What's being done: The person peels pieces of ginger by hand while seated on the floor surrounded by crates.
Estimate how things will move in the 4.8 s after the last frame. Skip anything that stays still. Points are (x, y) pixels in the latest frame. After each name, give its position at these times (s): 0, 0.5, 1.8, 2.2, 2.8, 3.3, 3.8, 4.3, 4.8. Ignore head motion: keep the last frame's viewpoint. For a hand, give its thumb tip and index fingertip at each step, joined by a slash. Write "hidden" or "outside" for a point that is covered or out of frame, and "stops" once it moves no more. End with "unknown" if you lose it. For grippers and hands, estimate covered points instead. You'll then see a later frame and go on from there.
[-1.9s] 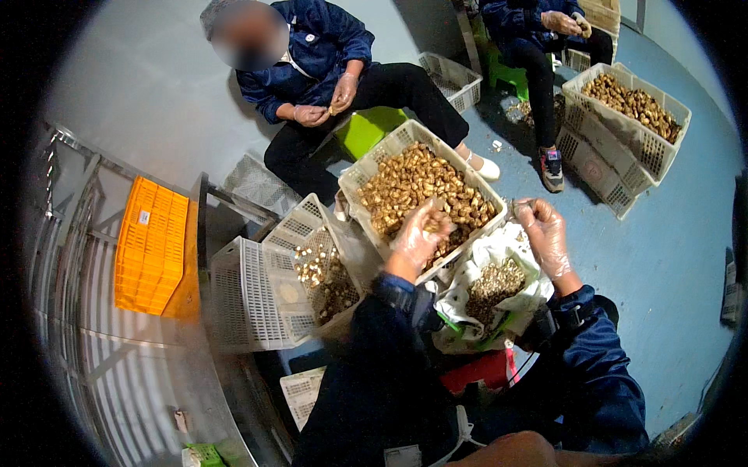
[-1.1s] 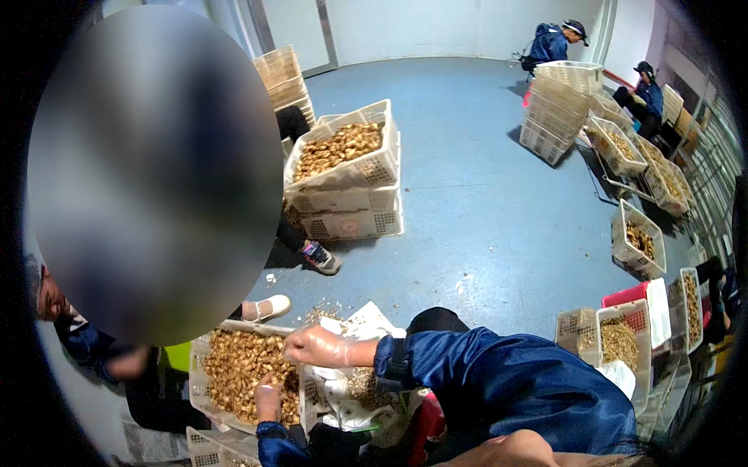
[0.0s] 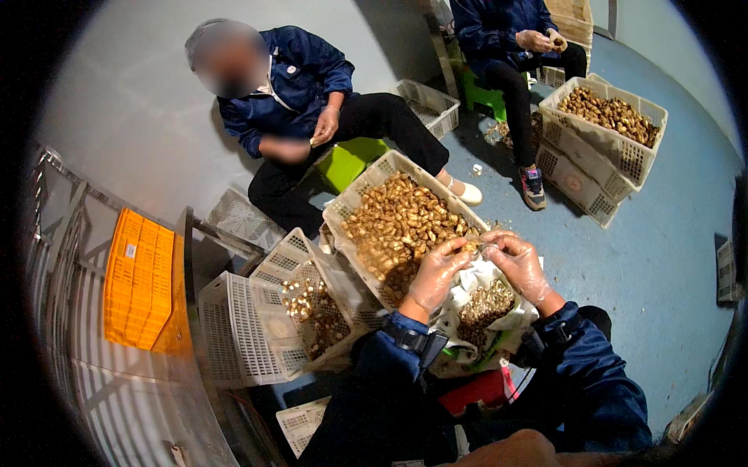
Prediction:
left hand: (468, 255)/(468, 242) (472, 253)/(477, 242) (470, 246)/(483, 242) (472, 248)/(481, 240) (474, 251)/(477, 240) (470, 247)/(485, 246) (466, 243)/(481, 241) (469, 247)/(481, 250) (468, 245)/(486, 243)

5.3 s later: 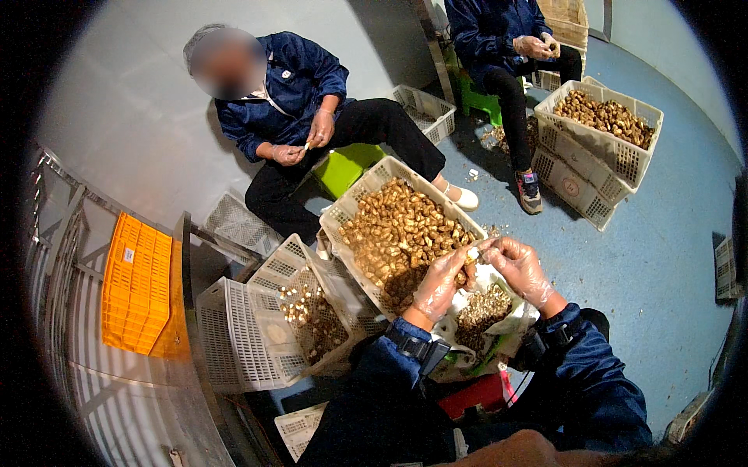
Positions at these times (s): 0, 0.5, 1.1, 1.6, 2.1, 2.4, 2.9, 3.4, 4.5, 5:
small peeling knife: (482, 248) (487, 244) (480, 255) (479, 256) (483, 246) (483, 247) (501, 232) (500, 234) (489, 243) (483, 250)
piece of ginger: (471, 255) (476, 253) (474, 251) (473, 252) (472, 253) (472, 253) (440, 238) (419, 253) (441, 254) hidden
piece of ginger: hidden hidden hidden hidden hidden hidden hidden hidden (455, 228) (470, 251)
left hand: (463, 251)/(480, 248) (466, 253)/(479, 248) (465, 253)/(479, 252) (464, 253)/(480, 249) (462, 252)/(478, 251) (464, 251)/(481, 249) (427, 234)/(444, 236) (428, 232)/(434, 228) (449, 236)/(451, 227) (467, 262)/(465, 251)
right hand: (488, 256)/(490, 262) (491, 252)/(493, 259) (486, 257)/(489, 261) (486, 257)/(490, 262) (486, 257)/(492, 265) (488, 255)/(492, 264) (505, 237)/(501, 244) (505, 237)/(505, 247) (493, 253)/(500, 260) (487, 258)/(494, 263)

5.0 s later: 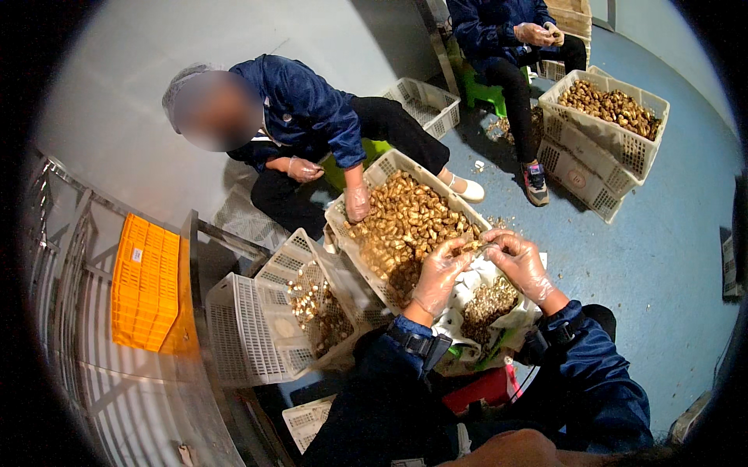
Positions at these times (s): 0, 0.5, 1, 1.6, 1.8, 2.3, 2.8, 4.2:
small peeling knife: (485, 244) (481, 247) (489, 237) (489, 239) (487, 239) (482, 251) (489, 243) (500, 228)
piece of ginger: hidden hidden hidden hidden (458, 278) (457, 280) (454, 276) (433, 270)
piece of ginger: (472, 245) (470, 247) (474, 244) (475, 247) (474, 246) (474, 250) (474, 246) (441, 240)
left hand: (469, 256)/(468, 244) (468, 256)/(464, 242) (464, 250)/(467, 240) (462, 247)/(473, 244) (461, 245)/(473, 249) (461, 247)/(472, 253) (461, 248)/(472, 239) (431, 236)/(443, 233)
right hand: (489, 252)/(496, 257) (488, 251)/(492, 255) (492, 246)/(495, 253) (492, 249)/(496, 255) (491, 249)/(494, 255) (488, 256)/(494, 261) (495, 250)/(499, 254) (500, 236)/(502, 244)

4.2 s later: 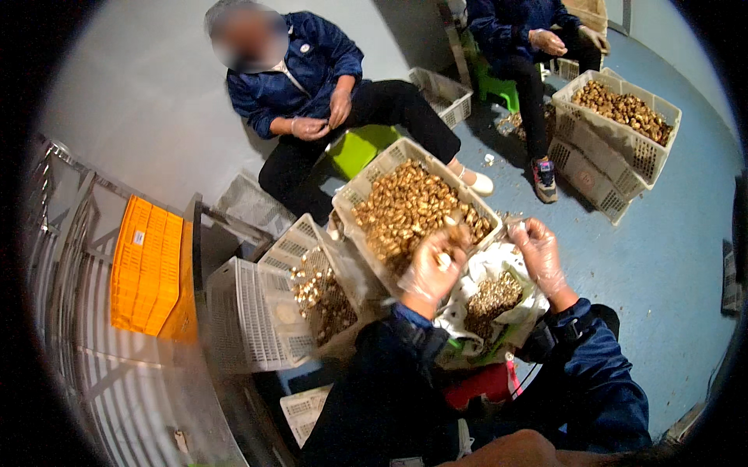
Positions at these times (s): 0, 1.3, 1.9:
left hand: (444, 226)/(456, 223) (403, 251)/(397, 244) (476, 238)/(470, 228)

